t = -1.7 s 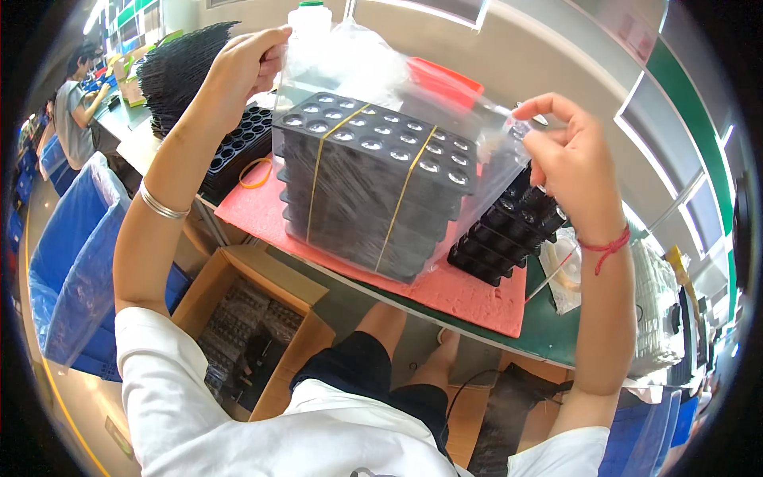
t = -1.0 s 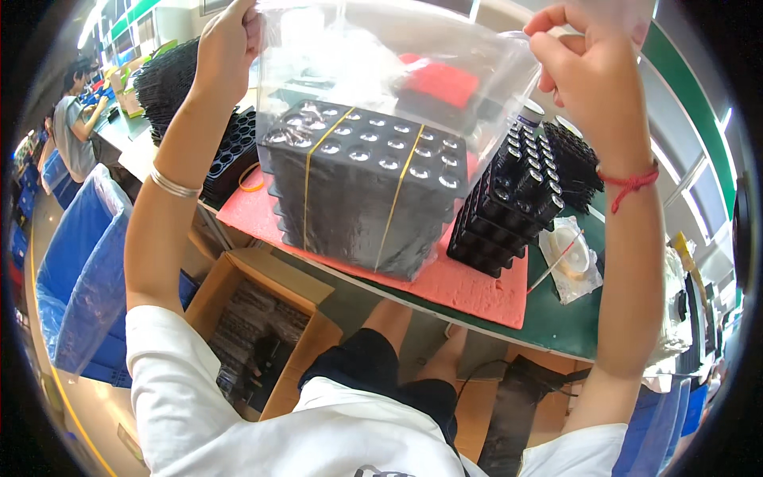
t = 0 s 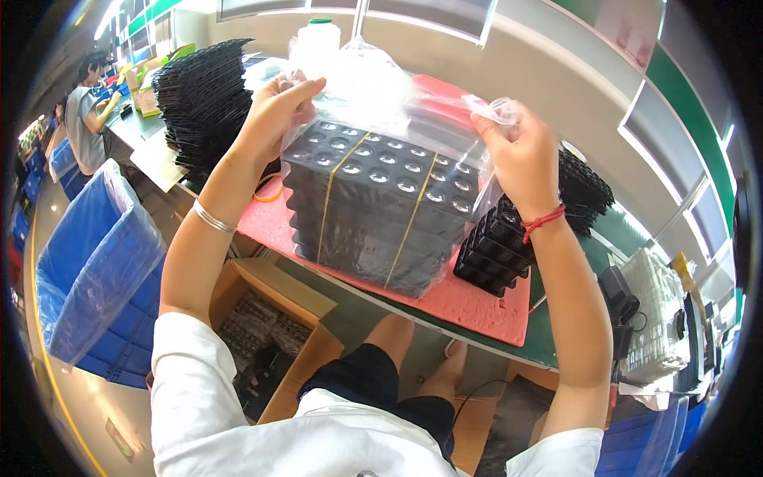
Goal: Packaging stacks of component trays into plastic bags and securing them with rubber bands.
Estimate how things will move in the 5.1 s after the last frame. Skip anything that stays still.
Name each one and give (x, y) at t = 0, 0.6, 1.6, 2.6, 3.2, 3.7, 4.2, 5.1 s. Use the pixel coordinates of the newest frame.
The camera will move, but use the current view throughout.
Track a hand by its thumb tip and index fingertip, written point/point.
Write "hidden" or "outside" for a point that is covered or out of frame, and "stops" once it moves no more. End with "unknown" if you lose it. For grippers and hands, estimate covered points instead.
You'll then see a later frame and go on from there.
stack of black trays in a clear plastic bag: (379, 200) (381, 218) (378, 207) stops
yellow rubber band: (268, 188) hidden hidden hidden (226, 265) (405, 359) (393, 209) (375, 169)
left hand: (317, 85)/(314, 95) (350, 204)/(391, 140) (296, 180)/(318, 141) (253, 180)/(267, 173) (230, 263)/(225, 255) (396, 362)/(394, 342) (256, 123)/(240, 150) (277, 177)/(281, 194)
right hand: (481, 118)/(492, 125) (387, 238)/(393, 169) (481, 154)/(472, 137) (414, 303)/(439, 271) (421, 371)/(431, 355) (431, 372)/(427, 362) (510, 220)/(499, 241) (484, 219)/(473, 222)

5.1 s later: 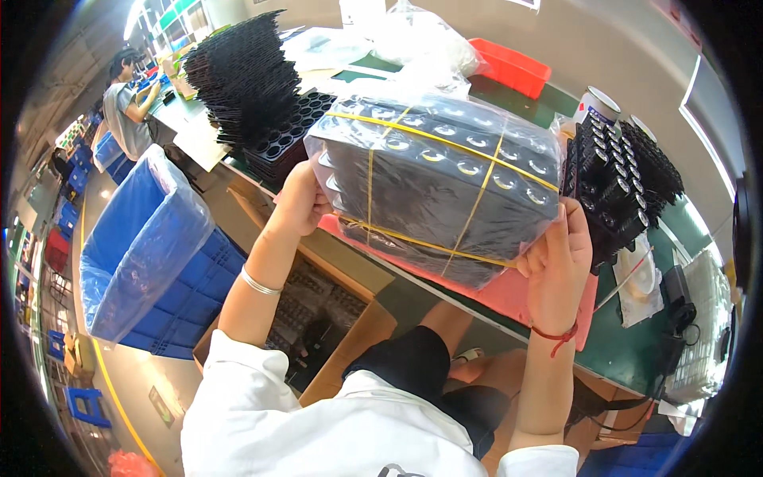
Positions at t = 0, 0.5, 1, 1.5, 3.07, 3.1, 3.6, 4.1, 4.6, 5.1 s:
stack of black trays in a clear plastic bag: (432, 185) (431, 186) (432, 182) (428, 188) (442, 179) (441, 178) (429, 192) (435, 207) (434, 207) (432, 198)
yellow rubber band: (432, 138) (435, 136) (438, 136) (434, 141) (435, 220) (432, 216) (495, 232) (514, 181) (493, 175) (514, 178)
left hand: (323, 149)/(328, 167) (333, 159)/(350, 161) (325, 152)/(340, 161) (337, 109)/(333, 69) (408, 193)/(475, 100) (402, 186)/(469, 95) (445, 191)/(505, 118) (490, 225)/(540, 159) (470, 216)/(531, 153) (505, 214)/(537, 160)
right hand: (558, 203)/(546, 205) (547, 221)/(531, 236) (542, 219)/(522, 246) (532, 219)/(516, 251) (476, 278)/(471, 273) (475, 279)/(473, 271) (514, 259)/(523, 255) (566, 189)/(555, 185) (519, 211)/(526, 208) (526, 194)/(538, 188)

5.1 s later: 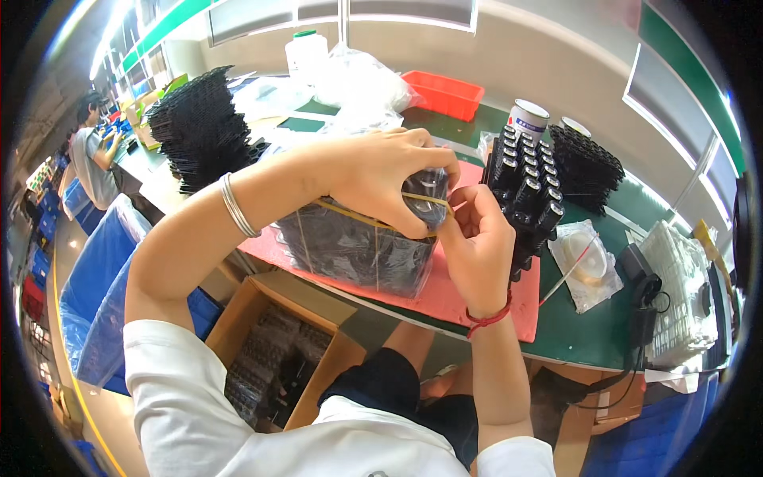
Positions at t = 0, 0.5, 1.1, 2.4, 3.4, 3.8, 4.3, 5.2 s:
stack of black trays in a clear plastic bag: (355, 227) (362, 227) (362, 221) (363, 204) (371, 206) (370, 207) (388, 212) (326, 227)
yellow rubber band: (427, 199) (420, 197) (429, 247) (366, 165) (382, 163) (383, 163) (410, 175) (419, 180)
left hand: (419, 230)/(448, 179) (419, 227)/(463, 161) (394, 271)/(380, 258) (245, 159)/(237, 188) (284, 180)/(301, 178) (283, 190)/(297, 207) (351, 203)/(356, 126) (354, 221)/(403, 167)
right hand: (439, 211)/(451, 204) (440, 207)/(456, 194) (477, 242)/(488, 233) (491, 197)/(492, 221) (470, 243)/(461, 280) (466, 245)/(454, 279) (459, 249)/(446, 283) (438, 264)/(449, 253)

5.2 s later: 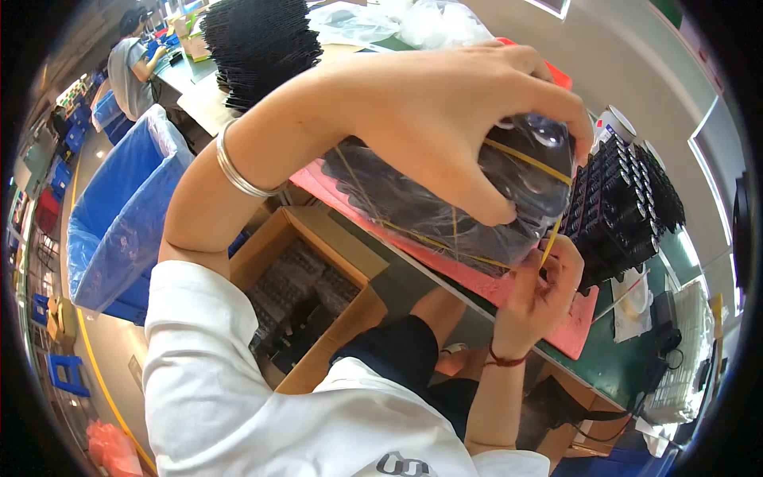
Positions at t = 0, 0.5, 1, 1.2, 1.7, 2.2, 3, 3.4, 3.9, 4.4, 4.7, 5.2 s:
stack of black trays in a clear plastic bag: (459, 191) (431, 154) (451, 167) (462, 189) (479, 213) (478, 218) (453, 194) (460, 194) (458, 192) (453, 197) (443, 192) (453, 191)
yellow rubber band: (525, 159) (488, 123) (440, 158) (460, 185) (537, 197) (546, 191) (430, 119) (455, 120) (456, 117) (432, 107) (440, 100) (487, 139)
left hand: (493, 193)/(562, 150) (422, 177)/(510, 101) (358, 210)/(480, 127) (385, 230)/(508, 180) (504, 225)/(574, 207) (527, 223)/(616, 123) (354, 205)/(334, 203) (344, 180)/(330, 171) (356, 175)/(347, 159) (370, 89)/(349, 48) (352, 50)/(348, 38) (458, 198)/(527, 114)
right hand: (527, 257)/(543, 248) (508, 272)/(510, 255) (507, 255)/(529, 199) (513, 269)/(516, 234) (506, 274)/(511, 271) (623, 215)/(618, 200) (457, 187)/(483, 95) (497, 196)/(513, 110) (497, 192)/(511, 108) (472, 180)/(492, 106) (458, 173)/(477, 106) (580, 217)/(595, 208)

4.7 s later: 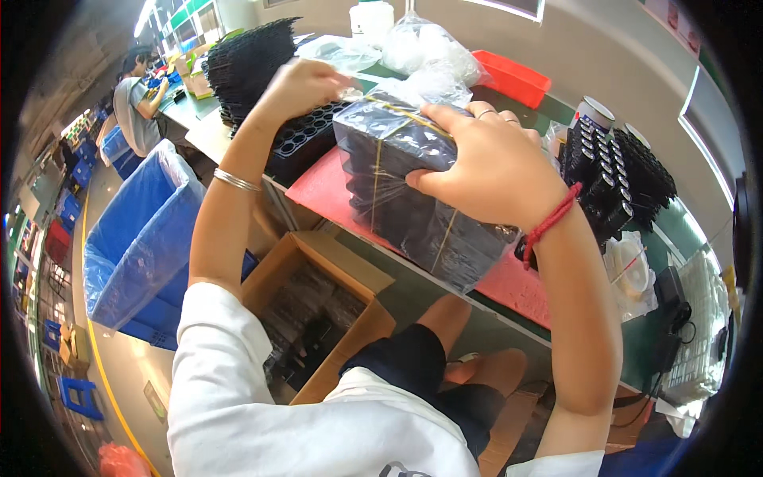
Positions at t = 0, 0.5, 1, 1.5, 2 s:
stack of black trays in a clear plastic bag: (417, 191) (425, 188) (437, 258) (300, 305) (305, 318)
yellow rubber band: (408, 114) (452, 142) (413, 295) (291, 296) hidden
left hand: (339, 81)/(336, 71) (430, 194)/(486, 115) (361, 292)/(443, 171) (268, 328)/(269, 254) (294, 341)/(308, 303)
right hand: (427, 173)/(441, 115) (520, 183)/(525, 170) (482, 319)/(488, 318) (484, 296)/(489, 294) (482, 301)/(487, 296)

